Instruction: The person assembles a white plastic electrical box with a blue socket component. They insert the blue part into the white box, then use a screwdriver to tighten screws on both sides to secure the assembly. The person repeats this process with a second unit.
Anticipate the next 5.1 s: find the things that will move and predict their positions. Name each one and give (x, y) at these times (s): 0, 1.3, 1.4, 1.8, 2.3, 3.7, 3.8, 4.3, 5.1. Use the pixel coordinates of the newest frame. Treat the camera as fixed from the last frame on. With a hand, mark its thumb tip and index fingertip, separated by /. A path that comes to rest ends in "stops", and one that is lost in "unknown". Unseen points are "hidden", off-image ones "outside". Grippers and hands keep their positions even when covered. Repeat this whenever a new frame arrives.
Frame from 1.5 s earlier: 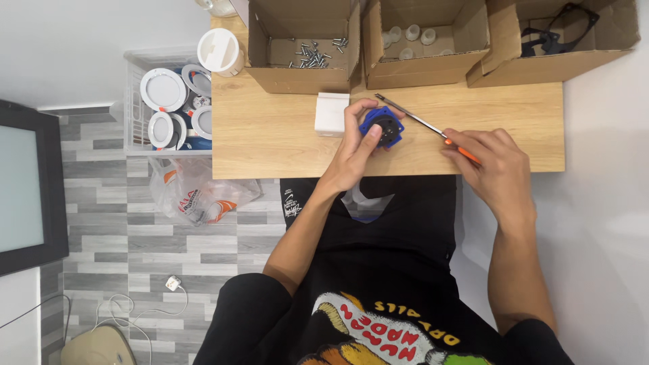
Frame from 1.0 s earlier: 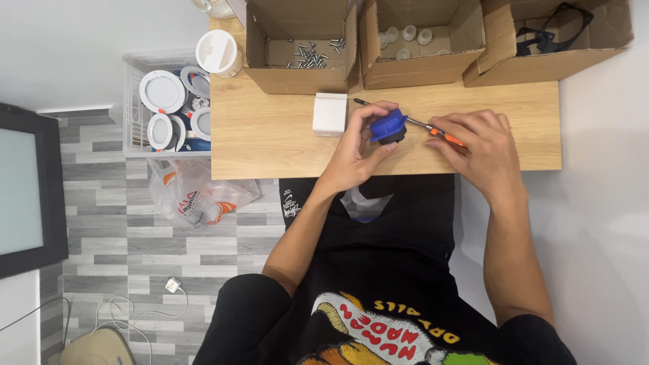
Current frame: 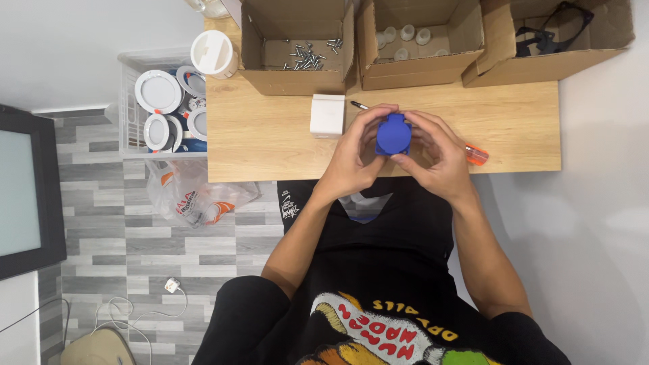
blue socket with flip lid: (393, 135) (396, 140) (394, 142) (390, 149) stops
left hand: (390, 155)/(392, 110) (394, 153)/(390, 118) (392, 149)/(390, 119) (381, 139)/(384, 131) stops
right hand: (392, 155)/(408, 114) (396, 166)/(407, 124) (395, 166)/(406, 124) (396, 173)/(404, 132) stops

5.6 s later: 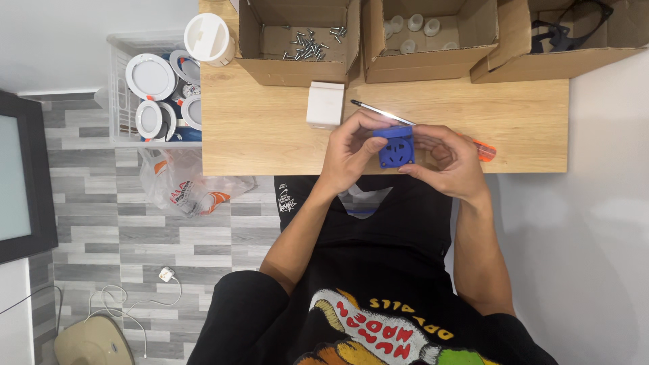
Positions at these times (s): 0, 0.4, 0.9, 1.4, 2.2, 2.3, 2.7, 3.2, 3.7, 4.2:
blue socket with flip lid: (396, 146) (396, 146) (396, 146) (396, 146) (407, 141) (407, 141) (413, 142) (414, 144) (407, 135) (406, 130)
left hand: (386, 136)/(389, 127) (387, 138)/(389, 127) (389, 139)/(391, 126) (393, 143)/(392, 125) (409, 165)/(400, 115) (409, 165)/(402, 114) (411, 165)/(407, 116) (414, 168)/(411, 121) (411, 163)/(399, 119) (407, 154)/(393, 111)
right hand: (402, 173)/(413, 127) (403, 174)/(413, 126) (403, 173)/(414, 126) (403, 172)/(413, 125) (410, 166)/(422, 118) (412, 167)/(425, 117) (411, 160)/(427, 116) (415, 153)/(423, 140) (403, 167)/(427, 111) (409, 154)/(427, 105)

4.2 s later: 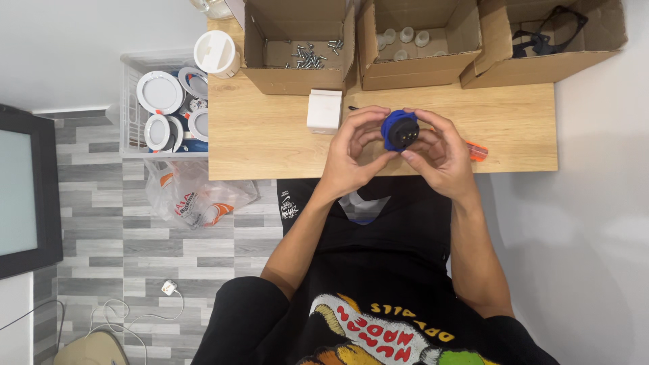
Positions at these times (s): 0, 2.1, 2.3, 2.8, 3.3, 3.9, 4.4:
white plastic electrical box: (324, 111) (324, 111) (324, 111) (313, 111) (372, 123) (374, 127) (377, 131)
right hand: (404, 154)/(418, 108) (403, 162)/(410, 126) (402, 162)/(404, 130) (381, 165)/(377, 142) (373, 141)/(383, 91) (370, 157)/(379, 103) (390, 135)/(386, 101)

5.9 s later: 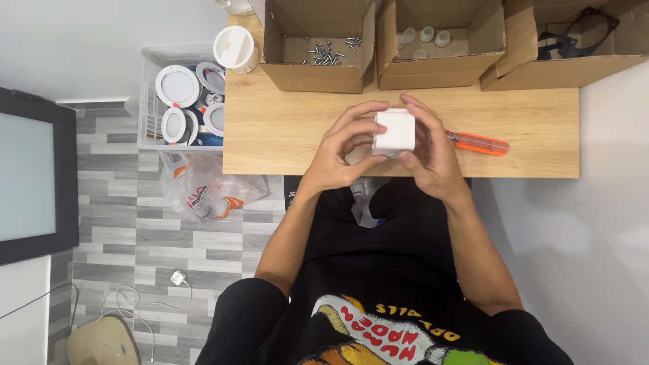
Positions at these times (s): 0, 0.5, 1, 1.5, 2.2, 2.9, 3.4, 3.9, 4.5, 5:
left hand: (389, 159)/(388, 127) (389, 155)/(379, 102) (384, 142)/(385, 109) (384, 154)/(384, 121) (395, 157)/(385, 95) (393, 143)/(396, 121) (389, 141)/(390, 122) (248, 128)/(245, 116) (254, 107)/(231, 93) (237, 102)/(216, 92)
right hand: (400, 152)/(408, 106) (397, 154)/(411, 104) (389, 158)/(404, 112) (387, 165)/(410, 102) (396, 147)/(376, 138) outside (473, 36)/(488, 5) (345, 175)/(345, 155) stops

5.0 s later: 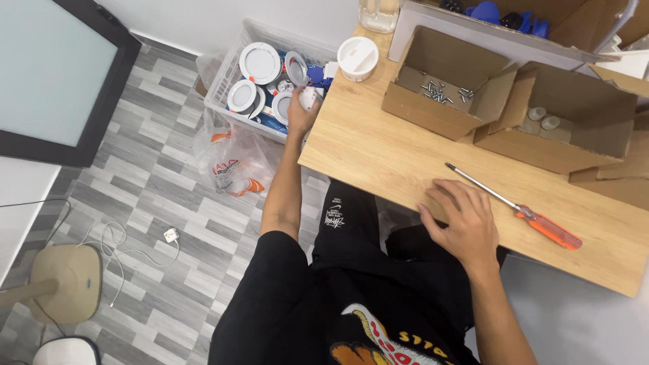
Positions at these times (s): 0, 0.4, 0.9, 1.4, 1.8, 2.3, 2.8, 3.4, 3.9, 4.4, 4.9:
white box with blue socket fitted: (311, 98) (283, 68) (431, 180) (469, 203) (474, 203) stops
white rubber grommet: hidden hidden (423, 171) (463, 197) (467, 196) (467, 197) (469, 197) (469, 198) (475, 200) (479, 196) (524, 184)
left hand: (319, 100)/(303, 84) (293, 75)/(265, 64) (436, 206)/(436, 165) (464, 226)/(477, 189) (468, 204)/(481, 194) (472, 214)/(483, 192) (476, 216)/(480, 188) (469, 212)/(483, 197) (474, 211)/(480, 197) (488, 206)/(494, 196) (534, 198)/(537, 185)
right hand: (422, 205)/(429, 193) (425, 205)/(432, 199) (452, 217)/(468, 187) (463, 217)/(480, 188) (467, 216)/(483, 189) (467, 217)/(483, 189) (467, 218)/(483, 191) (467, 220)/(483, 192) (468, 219)/(484, 192) (468, 217)/(486, 190) (469, 218)/(489, 191)

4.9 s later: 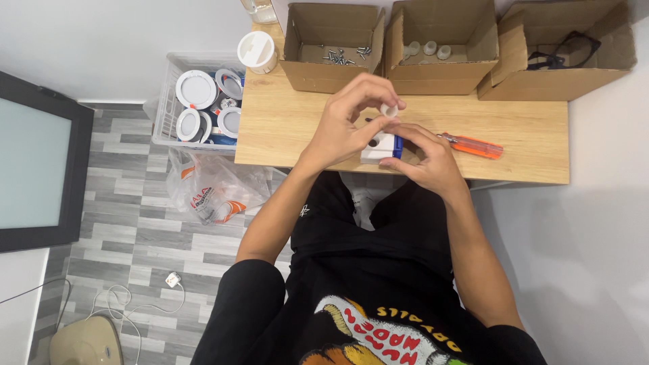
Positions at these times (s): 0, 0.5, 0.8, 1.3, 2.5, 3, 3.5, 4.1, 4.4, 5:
orange-handled screwdriver: (440, 137) (440, 137) (440, 137) (440, 137) (488, 157) (478, 154) (474, 156) stops
white box with blue socket fitted: (381, 148) (382, 145) (382, 144) (382, 144) (376, 131) stops
white rubber grommet: (389, 109) (424, 64) (436, 33) hidden hidden hidden hidden hidden hidden hidden
left hand: (404, 119)/(398, 105) (438, 79)/(417, 76) (435, 41)/(435, 41) (425, 69)/(422, 59) (390, 144)/(391, 119) (389, 144)/(390, 119) (390, 149)/(390, 122) stops
right hand: (379, 160)/(386, 129) (381, 160)/(387, 131) (381, 160)/(386, 129) (386, 160)/(393, 127) (543, 158)/(548, 158) (526, 151)/(534, 151) (516, 151)/(519, 163) (493, 172)/(511, 143) (507, 155)/(504, 156) (494, 175)/(516, 140)

